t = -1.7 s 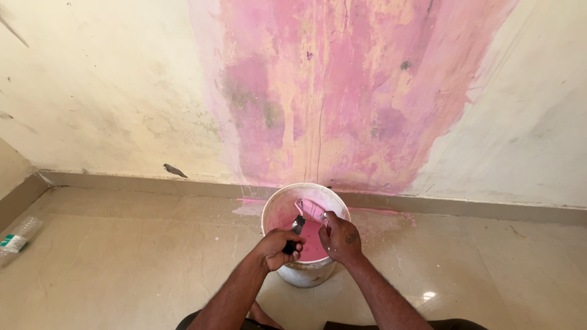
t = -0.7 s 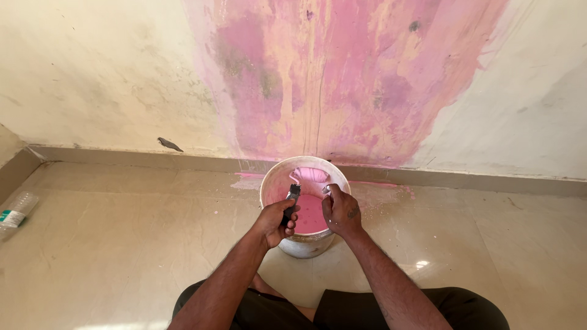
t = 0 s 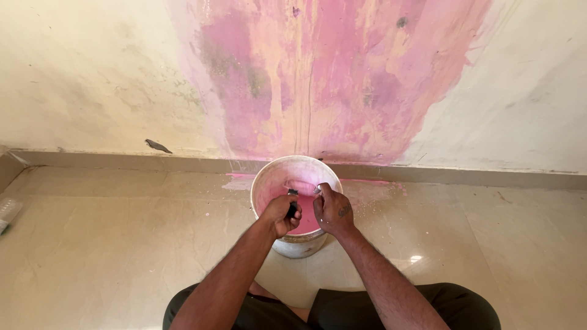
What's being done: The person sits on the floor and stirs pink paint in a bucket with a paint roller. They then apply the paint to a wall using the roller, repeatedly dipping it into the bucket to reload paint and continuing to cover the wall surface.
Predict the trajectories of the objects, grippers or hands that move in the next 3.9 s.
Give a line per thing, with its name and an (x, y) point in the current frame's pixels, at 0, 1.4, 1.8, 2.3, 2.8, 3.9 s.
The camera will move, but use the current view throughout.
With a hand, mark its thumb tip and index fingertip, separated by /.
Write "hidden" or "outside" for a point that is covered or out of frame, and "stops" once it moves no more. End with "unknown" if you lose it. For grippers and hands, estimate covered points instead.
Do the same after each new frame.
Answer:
left hand: (300, 191)/(301, 199) (294, 193)/(297, 203) (292, 198)/(297, 205) (298, 200)/(300, 208) (299, 205)/(300, 213) (300, 233)/(295, 233)
right hand: (318, 196)/(319, 190) (317, 196)/(321, 188) (319, 196)/(320, 190) (318, 196)/(320, 188) (317, 198)/(318, 190) (300, 211)/(300, 221)

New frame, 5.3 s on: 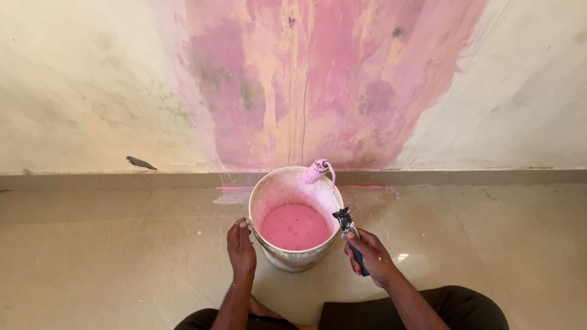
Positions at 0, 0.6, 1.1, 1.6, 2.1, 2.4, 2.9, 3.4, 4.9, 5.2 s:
paint roller with black handle: (338, 204) (350, 170) (372, 57) outside (374, 66) (358, 110) outside outside outside outside
right hand: (350, 235)/(347, 245) (355, 214)/(367, 209) (375, 112)/(389, 97) (397, 10)/(421, 0) (376, 114)/(395, 99) (363, 150)/(378, 138) (365, 40)/(383, 22) (360, 2)/outside (328, 23)/(343, 11) (339, 23)/(354, 9)

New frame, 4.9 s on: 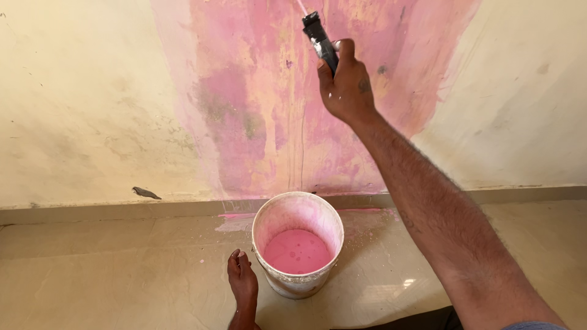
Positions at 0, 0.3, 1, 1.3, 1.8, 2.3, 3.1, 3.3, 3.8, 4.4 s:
paint roller with black handle: (312, 23) (319, 23) (345, 18) (319, 63) (314, 121) (319, 108) (369, 203) (364, 206) (340, 206) (365, 176)
left hand: (241, 250)/(239, 247) (242, 250)/(240, 247) (242, 249)/(240, 246) (242, 250)/(240, 247) (244, 249)/(241, 246) (243, 252)/(240, 249) (236, 264)/(237, 261) (235, 265)/(238, 261) (233, 269)/(235, 261) (239, 259)/(241, 252)
right hand: (320, 62)/(333, 52) (330, 63)/(343, 51) (349, 54)/(366, 38) (335, 106)/(348, 89) (329, 158)/(340, 141) (337, 144)/(348, 126) (381, 233)/(390, 237) (375, 237)/(382, 240) (361, 234)/(366, 218) (380, 207)/(386, 195)

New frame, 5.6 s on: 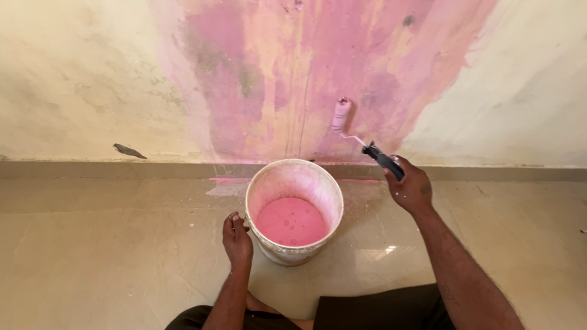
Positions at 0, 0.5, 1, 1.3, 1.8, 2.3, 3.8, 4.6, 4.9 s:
paint roller with black handle: (361, 143) (368, 150) (285, 145) (264, 144) (321, 135) (408, 94) (463, 10) outside outside
right hand: (385, 170)/(391, 157) (390, 176)/(392, 164) (311, 158)/(314, 146) (289, 149)/(289, 137) (351, 142)/(352, 130) (439, 122)/(448, 108) (495, 51)/(500, 41) outside outside/(364, 5)

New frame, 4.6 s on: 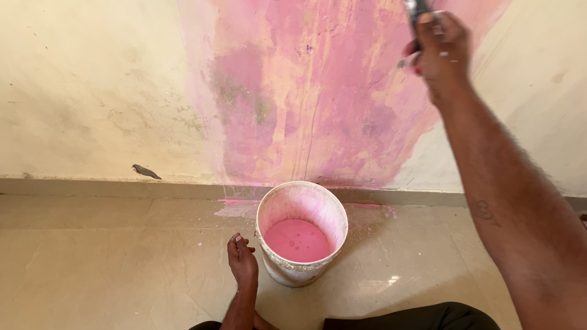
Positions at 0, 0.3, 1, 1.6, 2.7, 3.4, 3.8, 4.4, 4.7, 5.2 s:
paint roller with black handle: (417, 14) (370, 16) (372, 15) (431, 24) (411, 35) (376, 156) (374, 153) (387, 62) (432, 35) (392, 127)
right hand: (424, 12)/(415, 20) (370, 31)/(365, 49) (369, 26)/(366, 42) (429, 43)/(422, 56) (409, 63)/(402, 73) (383, 184)/(385, 192) (383, 184)/(384, 191) (391, 94)/(391, 113) (433, 35)/(424, 58) (398, 157)/(398, 173)

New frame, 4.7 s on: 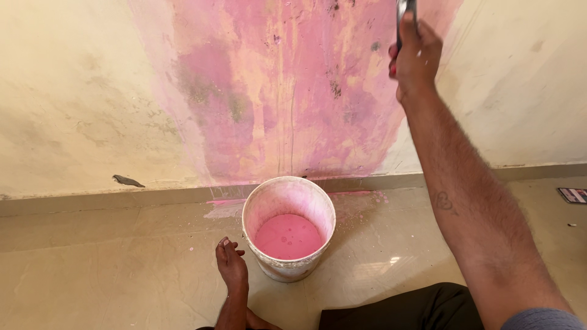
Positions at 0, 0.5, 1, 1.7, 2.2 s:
paint roller with black handle: (405, 13) (375, 112) (334, 141) (357, 40) (357, 155)
right hand: (407, 13)/(400, 38) (383, 143)/(385, 158) (338, 166)/(336, 179) (356, 65)/(350, 83) (365, 182)/(365, 184)

